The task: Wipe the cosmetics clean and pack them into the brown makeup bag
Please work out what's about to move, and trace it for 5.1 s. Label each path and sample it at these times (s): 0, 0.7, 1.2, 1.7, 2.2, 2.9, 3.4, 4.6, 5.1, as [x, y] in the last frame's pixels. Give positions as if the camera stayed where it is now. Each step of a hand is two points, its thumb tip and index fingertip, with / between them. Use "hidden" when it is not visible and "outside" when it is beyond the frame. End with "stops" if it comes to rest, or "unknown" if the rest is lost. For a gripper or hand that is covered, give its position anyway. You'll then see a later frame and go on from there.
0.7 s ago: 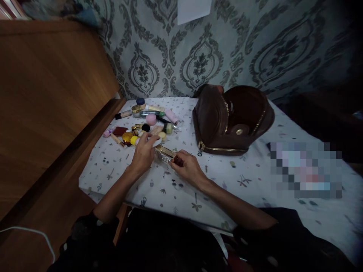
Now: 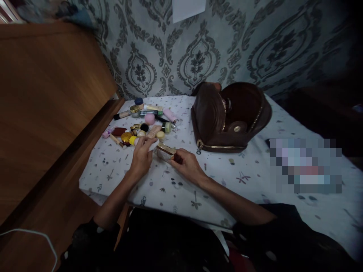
white wipe: [153, 146] [154, 151] [162, 146] [169, 161] [166, 165] [162, 168] [151, 155] [154, 157] [162, 167]
left hand: [151, 148]/[159, 141] [156, 152]/[160, 146] [160, 148]/[167, 140] [162, 162]/[178, 159] [160, 163]/[173, 162] [160, 173]/[166, 173] [144, 160]/[156, 154] [148, 162]/[158, 151] [154, 175]/[169, 165]
right hand: [169, 160]/[173, 162] [170, 153]/[171, 142] [168, 159]/[168, 143] [170, 165]/[168, 141] [175, 153]/[167, 142] [171, 154]/[167, 145] [170, 153]/[168, 146] [173, 149]/[168, 145] [173, 150]/[170, 145]

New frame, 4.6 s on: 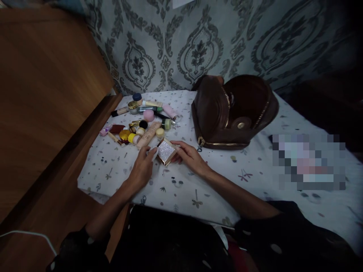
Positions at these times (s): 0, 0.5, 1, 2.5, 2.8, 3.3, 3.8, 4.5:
square gold compact with glittery lid: [166, 152] [166, 149] [169, 144] [259, 70] [239, 76] hidden hidden hidden
white wipe: [154, 155] [162, 165] [154, 151] [177, 150] [180, 155] [182, 157] stops
left hand: [148, 161]/[158, 149] [154, 173]/[169, 164] [152, 154]/[159, 141] [171, 150]/[182, 146] [173, 155]/[185, 152] [173, 158]/[188, 155] stops
right hand: [173, 147]/[168, 143] [173, 148]/[171, 143] [179, 142]/[176, 138] [257, 78]/[264, 83] [243, 90]/[243, 79] [235, 99]/[234, 93] [235, 108]/[229, 97] [241, 104]/[229, 93]

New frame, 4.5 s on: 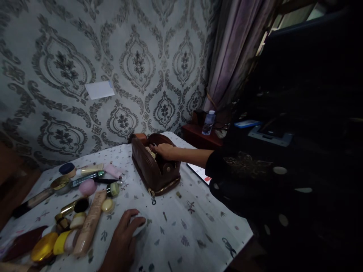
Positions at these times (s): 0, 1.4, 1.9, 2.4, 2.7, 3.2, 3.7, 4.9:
white wipe: [139, 227] [132, 219] [118, 215] [125, 213] [121, 213] [112, 213] [103, 213] [102, 234]
frosted jar with gold lid: [61, 186] [61, 186] [61, 186] [56, 188] [70, 183] [68, 173] [138, 187] [116, 230]
left hand: [129, 235]/[143, 222] [127, 229]/[138, 216] [112, 227]/[125, 209] [118, 217]/[124, 209] [127, 213]/[128, 218] [116, 215]/[122, 212] [102, 213]/[107, 203] [91, 253]/[110, 220]

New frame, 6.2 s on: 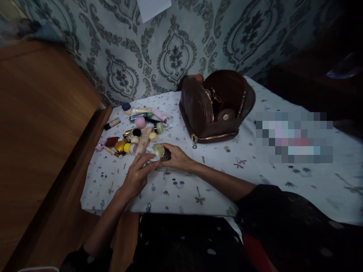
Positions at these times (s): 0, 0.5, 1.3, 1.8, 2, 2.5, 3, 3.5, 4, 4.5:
white wipe: [154, 156] [143, 158] [159, 153] [162, 156] [160, 156] [158, 157] [149, 161] [144, 161] [147, 153] [150, 150]
frosted jar with gold lid: [161, 153] [158, 153] [161, 161] [162, 156] [161, 153] [161, 152] [163, 155] [161, 163] [162, 156] [162, 155]
left hand: [145, 166]/[161, 162] [141, 163]/[148, 157] [149, 161]/[163, 156] [157, 168]/[166, 175] [158, 169]/[163, 176] [154, 170]/[160, 177] [145, 164]/[152, 170] [143, 162]/[149, 162] [146, 155]/[153, 152] [150, 153]/[156, 149]
right hand: [157, 164]/[155, 150] [158, 166]/[154, 147] [158, 168]/[159, 159] [160, 165]/[152, 152] [159, 166]/[153, 151] [162, 168]/[155, 151] [166, 166]/[156, 153] [167, 175]/[155, 159] [165, 160]/[156, 148] [163, 163]/[158, 148]

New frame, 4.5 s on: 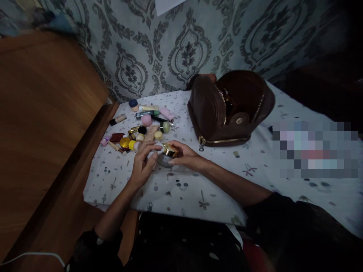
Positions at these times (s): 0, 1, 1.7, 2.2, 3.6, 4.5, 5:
white wipe: [157, 150] [156, 154] [150, 160] [162, 158] [153, 160] [154, 157] [156, 155]
left hand: [157, 152]/[162, 149] [158, 153]/[161, 151] [152, 159]/[154, 157] [161, 157]/[165, 154] [152, 160]/[156, 157] [153, 157]/[156, 154] [158, 157]/[161, 153]
right hand: [168, 163]/[164, 147] [163, 171]/[160, 150] [167, 160]/[160, 148] [165, 162]/[161, 149] [167, 161]/[159, 145] [166, 161]/[162, 146] [167, 158]/[165, 146]

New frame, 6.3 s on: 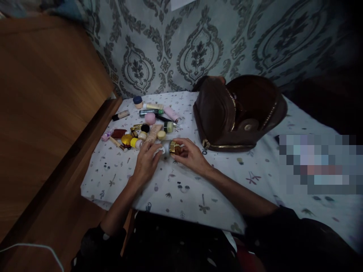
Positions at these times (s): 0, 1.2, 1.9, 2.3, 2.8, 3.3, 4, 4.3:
left hand: [161, 150]/[163, 146] [163, 152]/[167, 150] [165, 153]/[168, 151] [158, 149]/[160, 148] [163, 153]/[166, 150] stops
right hand: [172, 156]/[172, 142] [170, 156]/[170, 143] [170, 159]/[170, 146] [171, 157]/[170, 142] [171, 155]/[171, 142] [172, 156]/[172, 143] [173, 154]/[172, 143] [175, 148]/[175, 142]

